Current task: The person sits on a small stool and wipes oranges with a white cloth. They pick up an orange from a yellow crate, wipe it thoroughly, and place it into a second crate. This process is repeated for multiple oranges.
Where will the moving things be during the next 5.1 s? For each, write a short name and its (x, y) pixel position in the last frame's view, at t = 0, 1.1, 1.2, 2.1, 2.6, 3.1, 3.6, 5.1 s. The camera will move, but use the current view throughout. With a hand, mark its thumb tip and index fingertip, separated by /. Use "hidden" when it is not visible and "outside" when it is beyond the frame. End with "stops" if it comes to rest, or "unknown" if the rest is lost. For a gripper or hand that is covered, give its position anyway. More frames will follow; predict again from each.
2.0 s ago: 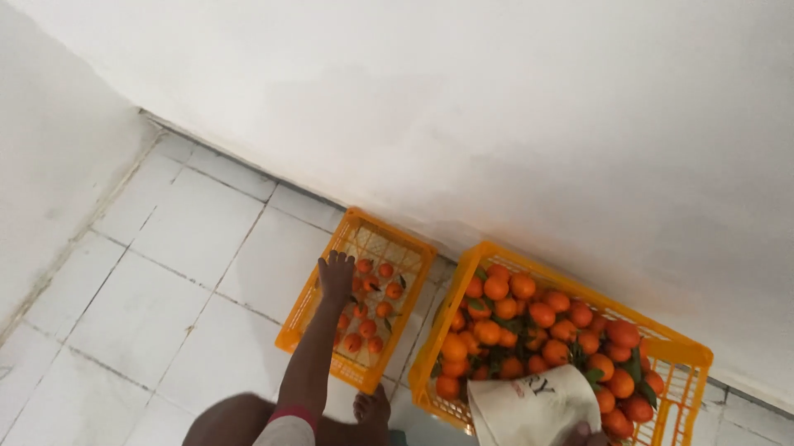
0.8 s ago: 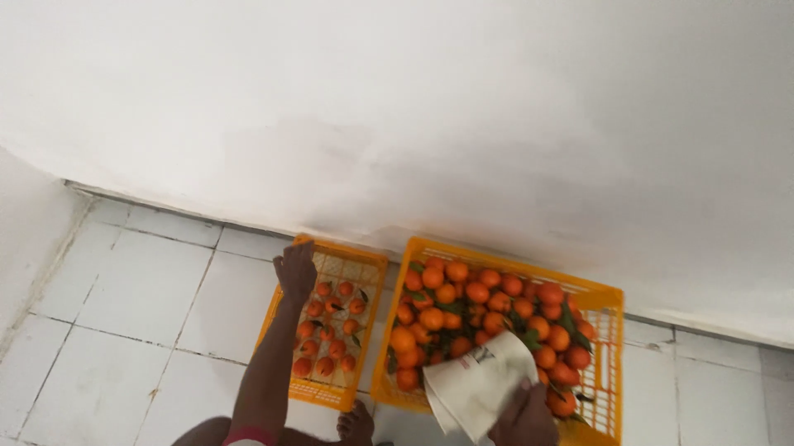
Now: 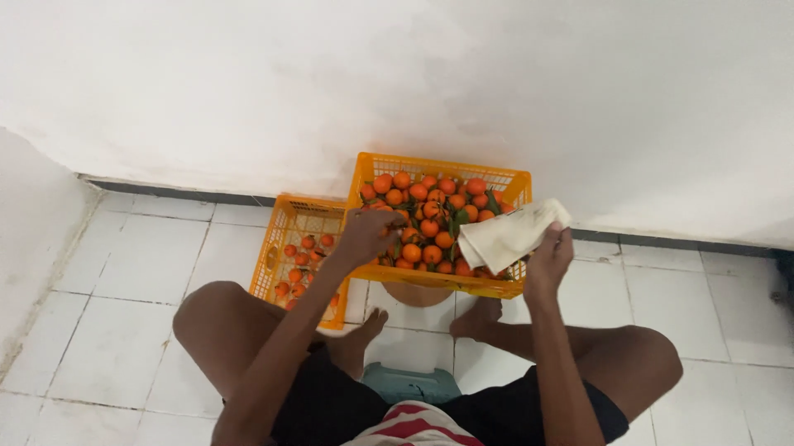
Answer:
white cloth: (511, 237) (504, 247) (502, 245) (473, 249) (456, 237) (458, 228) stops
orange: (412, 253) (412, 252) (413, 249) (430, 222) (435, 212) (450, 212) (447, 212) (451, 223)
left hand: (399, 232)/(403, 221) (407, 259)/(417, 237) (406, 258)/(418, 234) (433, 236)/(427, 212) (443, 222)/(433, 199) (457, 224)/(446, 200) (452, 223)/(443, 201) (454, 236)/(448, 211)
right hand: (559, 225)/(547, 226) (550, 231)/(534, 233) (546, 225)/(529, 227) (516, 223)/(499, 224) (474, 229)/(479, 232) (471, 235)/(458, 239) (470, 235)/(462, 236) (471, 231)/(465, 215)

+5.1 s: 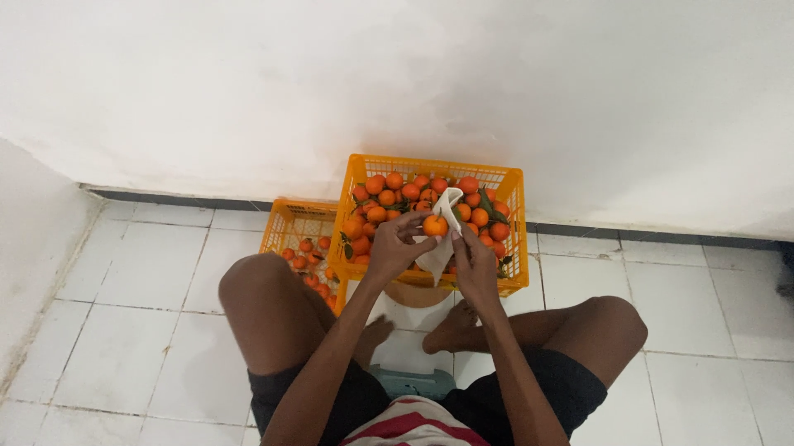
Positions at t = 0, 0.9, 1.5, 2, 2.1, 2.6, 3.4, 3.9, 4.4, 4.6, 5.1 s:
white cloth: (443, 233) (422, 222) (419, 219) (412, 223) (414, 220) (411, 222) (411, 223) (420, 215) (411, 223) (422, 226) (424, 221)
orange: (435, 225) (419, 208) (413, 202) (405, 201) (406, 205) (408, 197) (405, 193) (409, 199) (402, 195) (411, 204) (409, 200)
left hand: (439, 239)/(433, 214) (418, 215)/(420, 197) (412, 210)/(417, 196) (405, 210)/(407, 192) (405, 213)/(410, 194) (405, 206)/(408, 188) (407, 204)/(408, 188) (409, 209)/(412, 192) (404, 205)/(404, 189) (410, 213)/(413, 196) (408, 210)/(413, 192)
right hand: (456, 233)/(450, 217) (434, 208)/(436, 205) (427, 224)/(434, 206) (422, 229)/(428, 211) (424, 227)/(428, 209) (419, 229)/(423, 216) (422, 228)/(418, 224) (425, 232)/(429, 210) (421, 238)/(420, 216) (437, 224)/(433, 231) (436, 229)/(436, 215)

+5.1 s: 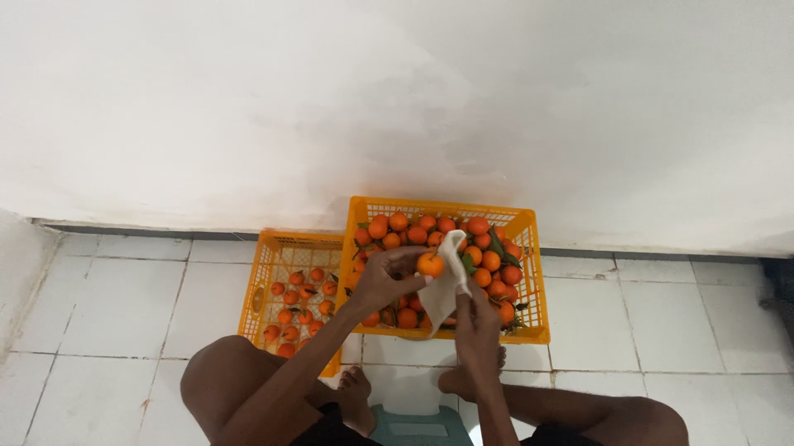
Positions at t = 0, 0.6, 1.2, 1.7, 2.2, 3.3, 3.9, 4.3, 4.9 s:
white cloth: (444, 281) (445, 286) (447, 285) (447, 283) (438, 288) (437, 285) (426, 294) (424, 294) (444, 281)
right hand: (459, 293)/(457, 273) (460, 293)/(454, 287) (457, 295)/(460, 274) (459, 298)/(460, 272) (449, 302)/(451, 279) (442, 306)/(441, 280) (443, 302)/(441, 278) (442, 304)/(442, 285) (449, 303)/(451, 274)

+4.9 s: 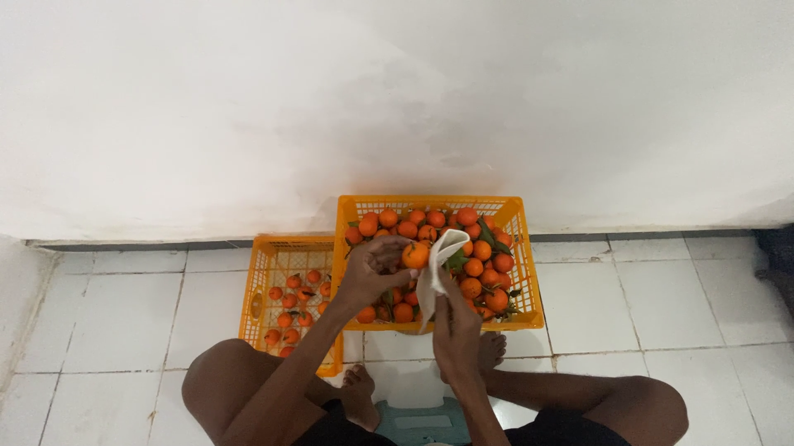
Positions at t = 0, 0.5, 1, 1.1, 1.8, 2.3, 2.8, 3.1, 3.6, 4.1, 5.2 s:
white cloth: (435, 274) (431, 280) (431, 289) (430, 288) (425, 283) (428, 280) (428, 279) (431, 263) (438, 267) (431, 276) (421, 287)
orange: (416, 255) (415, 261) (431, 270) (430, 268) (411, 258) (412, 263) (411, 263) (407, 257) (424, 272) (420, 262) (409, 257)
left hand: (418, 274)/(415, 247) (412, 276)/(414, 247) (430, 284)/(432, 255) (428, 280)/(429, 254) (400, 256)/(410, 244) (399, 257)/(413, 251) (398, 256)/(411, 249) (395, 253)/(407, 244) (414, 273)/(424, 257) (414, 272)/(412, 253) (411, 271)/(401, 249)

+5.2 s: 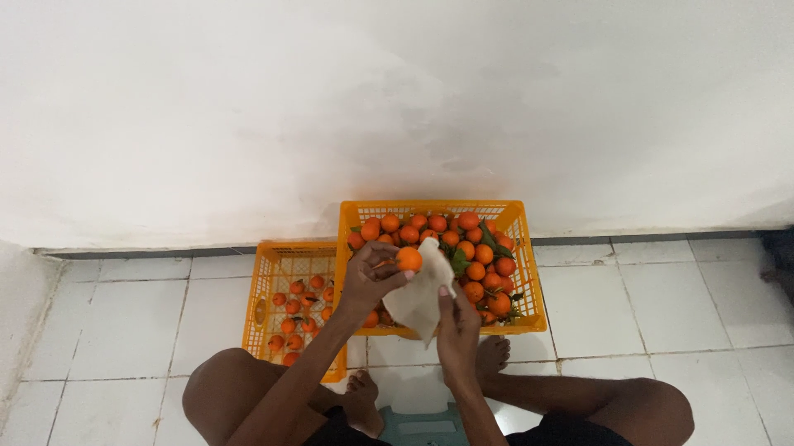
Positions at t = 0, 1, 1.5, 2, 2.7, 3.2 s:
white cloth: (421, 290) (436, 285) (435, 288) (430, 291) (425, 293) (441, 269)
orange: (408, 260) (426, 273) (420, 266) (427, 272) (417, 265) (416, 268)
left hand: (410, 274)/(400, 252) (427, 289)/(422, 260) (416, 278)/(415, 257) stops
right hand: (442, 292)/(433, 280) (449, 285)/(448, 264) (457, 286)/(449, 271) (452, 287)/(440, 275) (443, 293)/(439, 272) (438, 301)/(435, 270)

